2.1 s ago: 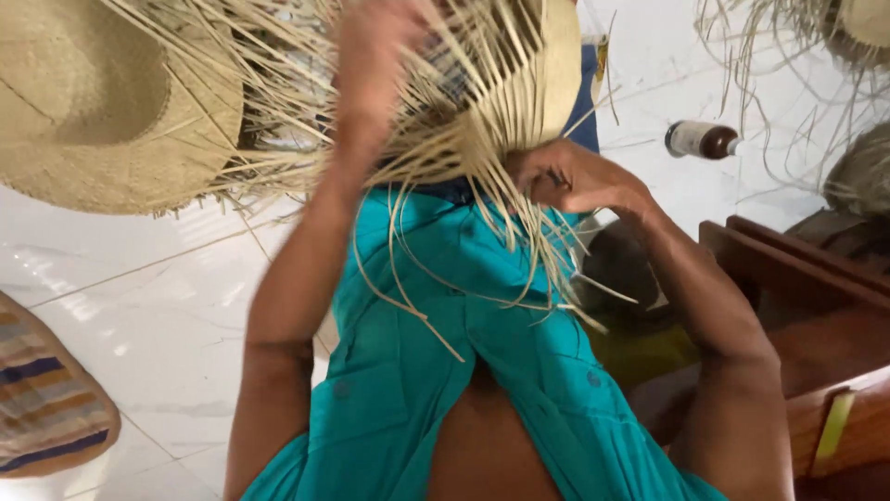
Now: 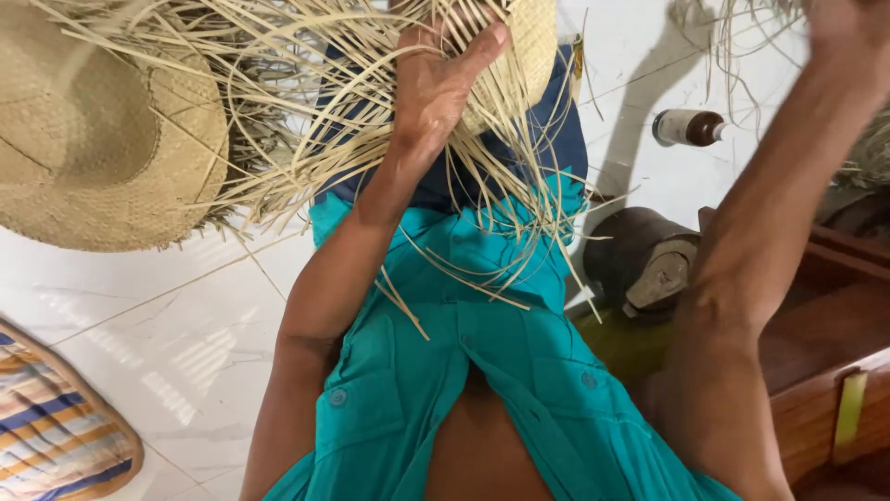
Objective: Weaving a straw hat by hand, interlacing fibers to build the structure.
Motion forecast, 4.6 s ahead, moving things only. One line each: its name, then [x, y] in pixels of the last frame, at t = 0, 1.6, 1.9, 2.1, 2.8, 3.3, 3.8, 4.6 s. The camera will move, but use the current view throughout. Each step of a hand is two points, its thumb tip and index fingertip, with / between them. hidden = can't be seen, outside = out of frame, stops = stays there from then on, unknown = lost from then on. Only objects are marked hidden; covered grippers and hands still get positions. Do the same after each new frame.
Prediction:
partly woven straw hat: [480, 70] [502, 73] [509, 64] [508, 77] [488, 66] [488, 55] [497, 35] [489, 53]
left hand: [498, 44]/[486, 17] [485, 92]/[515, 47] [525, 15]/[525, 18] [522, 25]/[514, 17] outside [445, 140]/[428, 129] [520, 40]/[507, 42] [468, 97]/[473, 97]

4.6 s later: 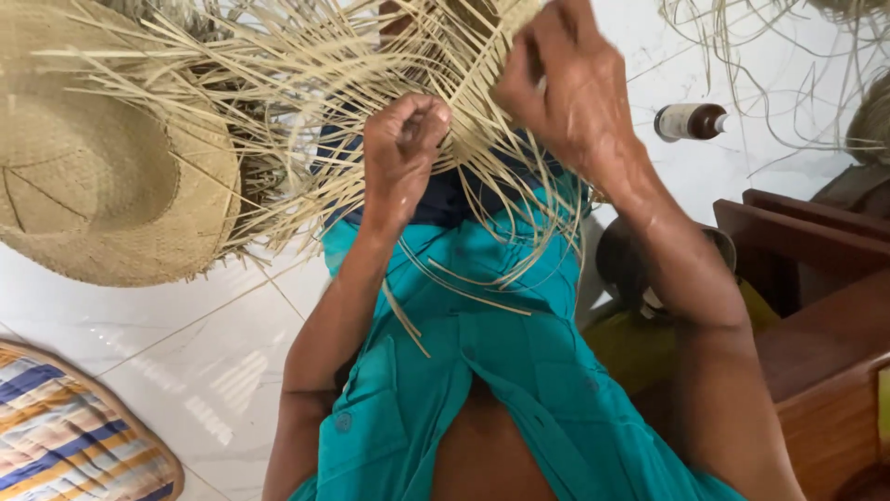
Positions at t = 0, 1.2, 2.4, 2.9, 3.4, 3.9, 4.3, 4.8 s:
partly woven straw hat: [459, 77] [456, 78] [454, 80] [442, 79] [443, 79] [444, 81] [442, 83] [450, 81]
left hand: [447, 119]/[451, 118] [448, 118]/[448, 110] [451, 112]/[457, 110] [454, 121]/[453, 102] [453, 113]/[448, 95] [454, 112]/[456, 97] [455, 132]/[454, 120] [443, 128]/[449, 109]
right hand: [512, 59]/[524, 47] [515, 115]/[487, 92] [471, 105]/[460, 104] [458, 99]/[454, 85] [454, 102]/[448, 83] [468, 115]/[461, 89] [462, 91]/[465, 92] [458, 110]/[451, 87]

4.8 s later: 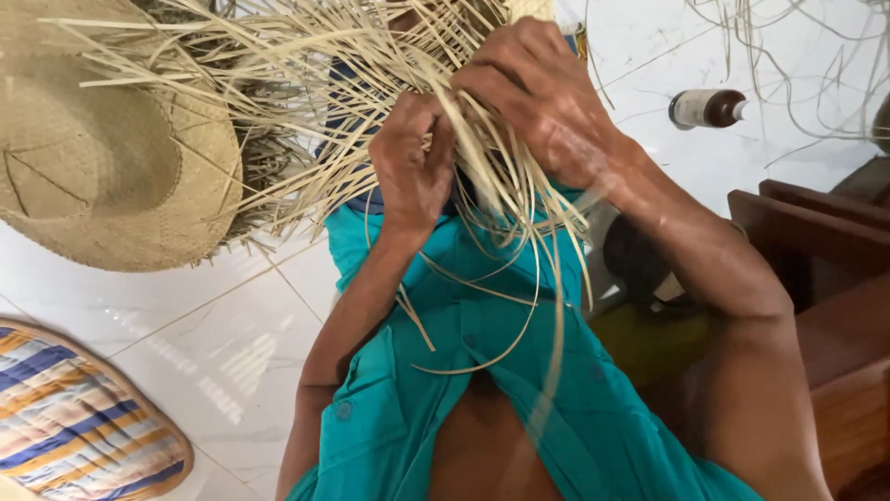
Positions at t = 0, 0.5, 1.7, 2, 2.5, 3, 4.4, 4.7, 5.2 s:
left hand: [449, 121]/[455, 101] [461, 114]/[462, 99] [467, 117]/[463, 102] [460, 115]/[459, 103] [464, 116]/[464, 104] [471, 118]/[461, 117] [465, 131]/[468, 91] [463, 133]/[472, 100] [463, 116]/[475, 102]
right hand: [464, 102]/[457, 78] [474, 112]/[476, 104] [452, 95]/[464, 100] [490, 90]/[466, 63] [472, 110]/[462, 107] [458, 85]/[465, 88] [477, 80]/[475, 88] [488, 109]/[481, 99] [493, 111]/[493, 106]

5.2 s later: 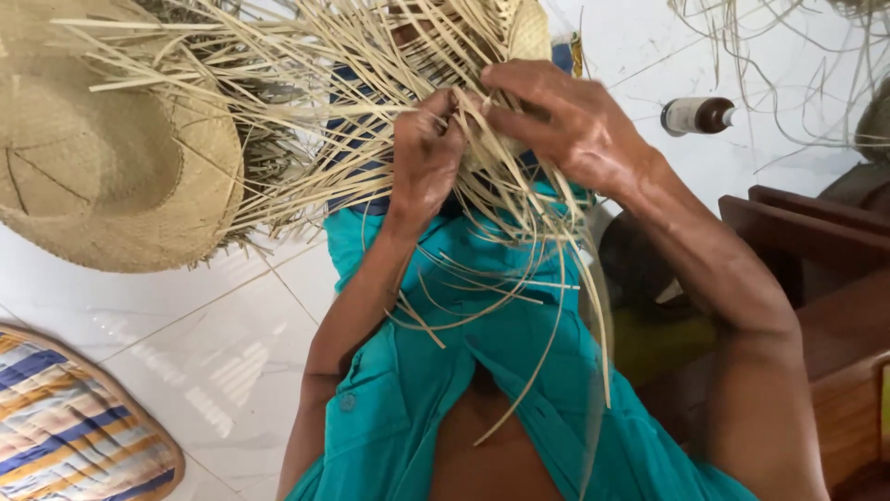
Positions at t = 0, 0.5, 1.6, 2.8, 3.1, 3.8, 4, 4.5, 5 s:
partly woven straw hat: [466, 72] [469, 69] [471, 74] [472, 73] [465, 74] [469, 67] [480, 71] [486, 83] [492, 75]
left hand: [469, 118]/[480, 104] [465, 143]/[482, 103] [490, 127]/[491, 107] [489, 113]/[495, 107] [495, 130]/[498, 112] [490, 128]/[484, 102] [479, 139]/[492, 81] [477, 80]/[486, 74] [476, 71]/[477, 60]
right hand: [498, 114]/[498, 108] [503, 123]/[494, 90] [492, 110]/[492, 67] [515, 109]/[501, 112] [495, 91]/[495, 85] [486, 91]/[504, 96] [468, 172]/[475, 172] [563, 175]/[543, 167] [483, 181]/[492, 165]

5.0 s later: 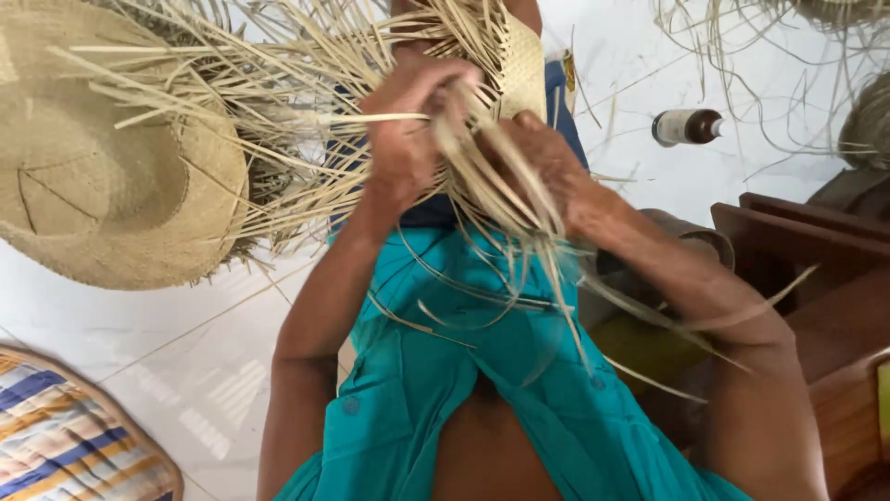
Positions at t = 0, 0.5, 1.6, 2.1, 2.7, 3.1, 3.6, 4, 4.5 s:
partly woven straw hat: [480, 84] [488, 80] [475, 85] [474, 89] [495, 103] [496, 106] [485, 108] [469, 109] [454, 104]
left hand: [464, 80]/[465, 68] [450, 107]/[451, 119] [501, 104]/[488, 98] [504, 114]/[477, 139] [488, 100]/[491, 103] [502, 119]/[480, 117] [473, 161]/[423, 170] [455, 181]/[447, 173] [445, 169]/[446, 166]
right hand: [474, 186]/[483, 170] [479, 168]/[494, 168] [517, 105]/[498, 80] [520, 104]/[507, 86] [431, 244]/[427, 242] [428, 245]/[428, 242] [419, 244]/[425, 245] [407, 245]/[411, 253] [521, 131]/[465, 137]

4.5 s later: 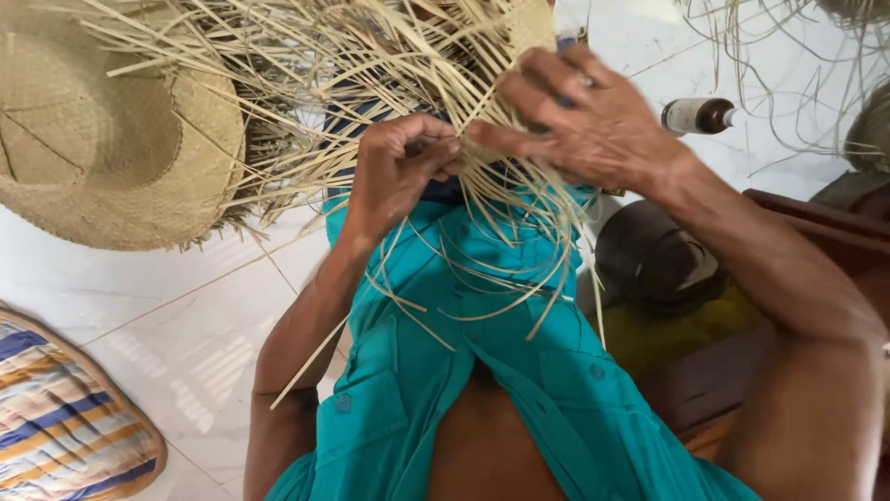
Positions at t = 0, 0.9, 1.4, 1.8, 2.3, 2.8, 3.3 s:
left hand: [457, 150]/[458, 147] [461, 122]/[468, 114] [465, 123]/[464, 118] [461, 110]/[467, 114] [465, 124]/[460, 122] [467, 113]/[460, 128] [476, 125]/[477, 119]
right hand: [537, 115]/[480, 117] [474, 122]/[478, 124] [451, 115]/[464, 91] [478, 107]/[477, 117] [464, 94]/[464, 88] [479, 119]/[471, 115] [475, 122]/[479, 111]

